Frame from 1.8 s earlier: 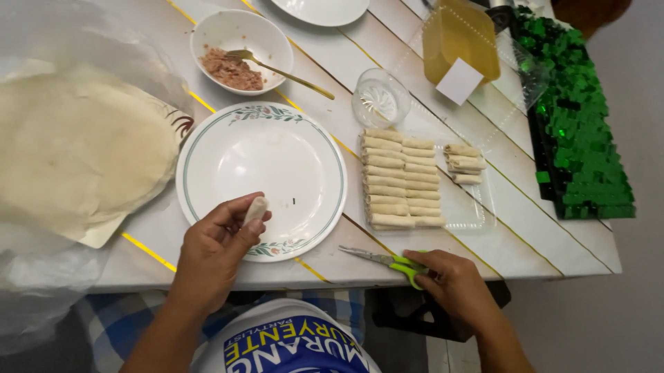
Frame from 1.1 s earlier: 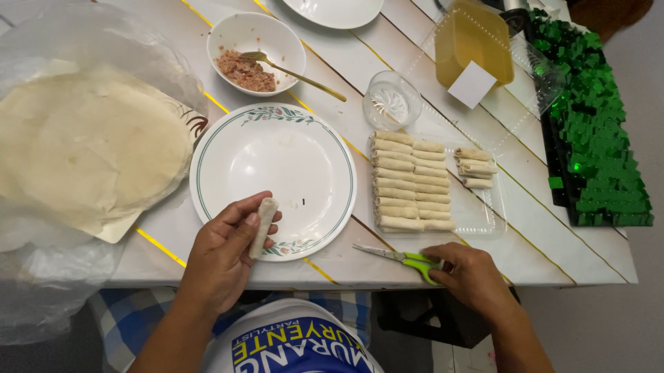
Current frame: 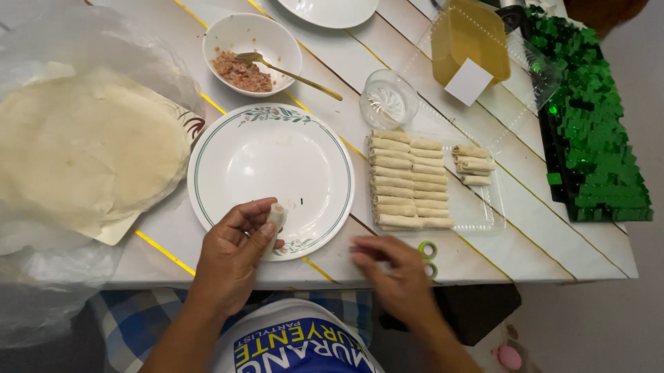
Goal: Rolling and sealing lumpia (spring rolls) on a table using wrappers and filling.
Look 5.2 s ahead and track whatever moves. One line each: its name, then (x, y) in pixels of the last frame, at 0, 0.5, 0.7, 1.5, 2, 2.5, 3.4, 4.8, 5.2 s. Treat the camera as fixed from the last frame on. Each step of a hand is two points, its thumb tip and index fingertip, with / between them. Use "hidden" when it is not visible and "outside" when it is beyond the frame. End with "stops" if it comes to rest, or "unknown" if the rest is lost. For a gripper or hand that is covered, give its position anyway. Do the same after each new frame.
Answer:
rolled lumpia: (273, 225) (273, 232) (271, 230) (261, 226) (259, 222) (259, 227) (242, 223) (262, 235) (274, 245)
left hand: (273, 226)/(275, 203) (272, 233)/(277, 212) (270, 230)/(273, 210) (258, 225)/(261, 203) (256, 223)/(258, 201) (258, 228)/(259, 206) (238, 226)/(236, 201) (259, 237)/(253, 214) (270, 254)/(263, 237)
right hand: (354, 258)/(352, 243) (285, 227)/(284, 213) (294, 221)/(288, 209) (373, 129)/(386, 117) (385, 117)/(394, 117) (272, 215)/(267, 205) (279, 236)/(273, 197) (256, 279)/(274, 213) (274, 254)/(269, 231)

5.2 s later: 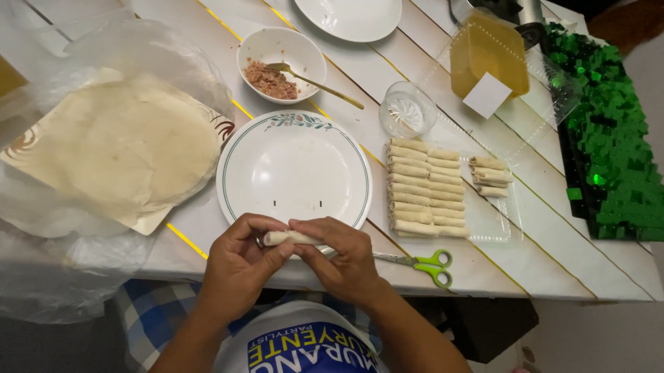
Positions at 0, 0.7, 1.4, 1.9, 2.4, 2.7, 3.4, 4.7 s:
rolled lumpia: (295, 238) (307, 249) (310, 247) (308, 249) (304, 246) (300, 247) stops
left hand: (291, 247)/(284, 231) (303, 258)/(304, 241) (304, 255)/(306, 245) (304, 258)/(309, 241) (297, 251)/(300, 242) (302, 258)/(301, 231) (291, 246)/(295, 235) (291, 247)/(298, 238)
right hand: (295, 247)/(291, 225) (306, 255)/(309, 239) (308, 258)/(313, 240) (305, 259)/(310, 237) (306, 269)/(314, 229) (308, 255)/(309, 239) (312, 254)/(326, 240) (317, 252)/(322, 244)

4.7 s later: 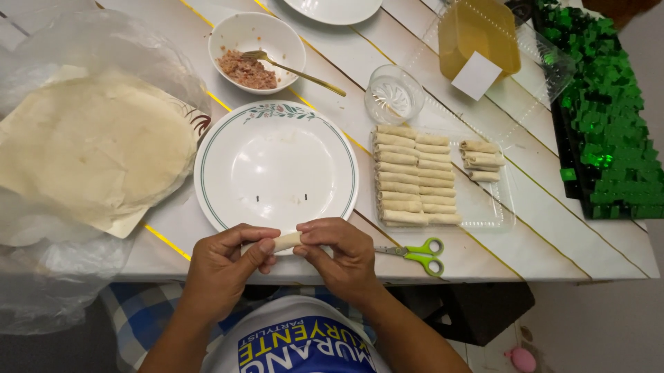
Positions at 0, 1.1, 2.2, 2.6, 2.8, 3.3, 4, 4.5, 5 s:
rolled lumpia: (278, 243) (281, 251) (266, 259) (260, 258) (260, 261) (262, 260) (257, 249) (266, 256) (273, 250)
left hand: (272, 243)/(279, 234) (285, 262)/(290, 242) (275, 267)/(268, 255) (276, 267)/(269, 254) (274, 269)/(269, 257) (273, 264)/(267, 260) (269, 259)/(261, 252) (265, 244)/(258, 246) (271, 270)/(263, 225)
right hand: (298, 248)/(303, 239) (292, 259)/(288, 242) (285, 249)/(273, 241) (275, 270)/(273, 243) (265, 273)/(260, 259) (267, 264)/(263, 256) (278, 255)/(275, 214) (254, 273)/(258, 247) (281, 264)/(275, 242)

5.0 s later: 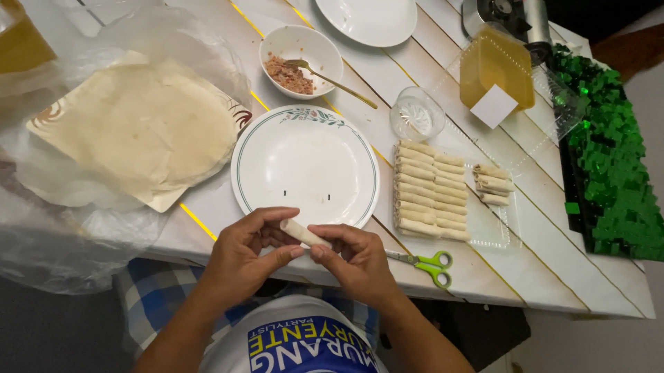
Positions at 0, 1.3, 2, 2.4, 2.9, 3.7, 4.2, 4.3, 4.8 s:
rolled lumpia: (306, 237) (302, 245) (301, 245) (297, 240) (302, 239) (321, 246) (435, 241) (467, 235) (476, 238)
left hand: (302, 256)/(299, 213) (298, 256)/(300, 239) (295, 254)/(296, 243) (293, 249)/(292, 236) (296, 253)/(294, 222) (314, 257)/(316, 242) (337, 262)/(342, 229) (338, 259)/(340, 228) (341, 257)/(342, 230)
right hand: (312, 251)/(307, 231) (313, 253)/(306, 239) (310, 256)/(309, 230) (307, 266)/(311, 223) (313, 248)/(316, 230) (341, 252)/(341, 236) (445, 248)/(449, 237) (477, 245)/(480, 233) (487, 243)/(487, 234)

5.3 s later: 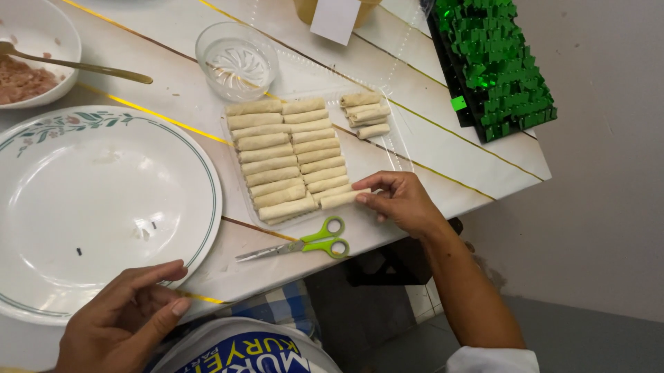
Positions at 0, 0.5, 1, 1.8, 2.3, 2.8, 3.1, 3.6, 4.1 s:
rolled lumpia: (345, 198) (345, 191) (322, 114) (303, 104) stops
left hand: (186, 305)/(184, 267) (188, 310)/(180, 272) (184, 309)/(178, 273) (177, 304)/(172, 266) (177, 302)/(170, 268) (177, 302)/(172, 267) (177, 300)/(172, 265) (162, 304)/(161, 265) (167, 304)/(164, 267)
right hand: (356, 197)/(353, 191) (358, 190)/(355, 182) (337, 114)/(336, 106) (313, 102)/(312, 96) (312, 107)/(324, 81) (322, 109)/(329, 85) (340, 103)/(328, 82) (340, 104)/(327, 85) (318, 116)/(297, 101)

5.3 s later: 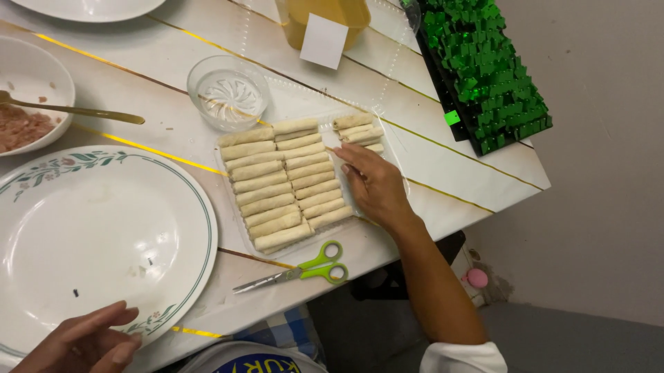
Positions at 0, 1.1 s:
left hand: (127, 349)/(121, 306) (106, 351)/(97, 317)
right hand: (349, 168)/(337, 149) (366, 201)/(363, 186)

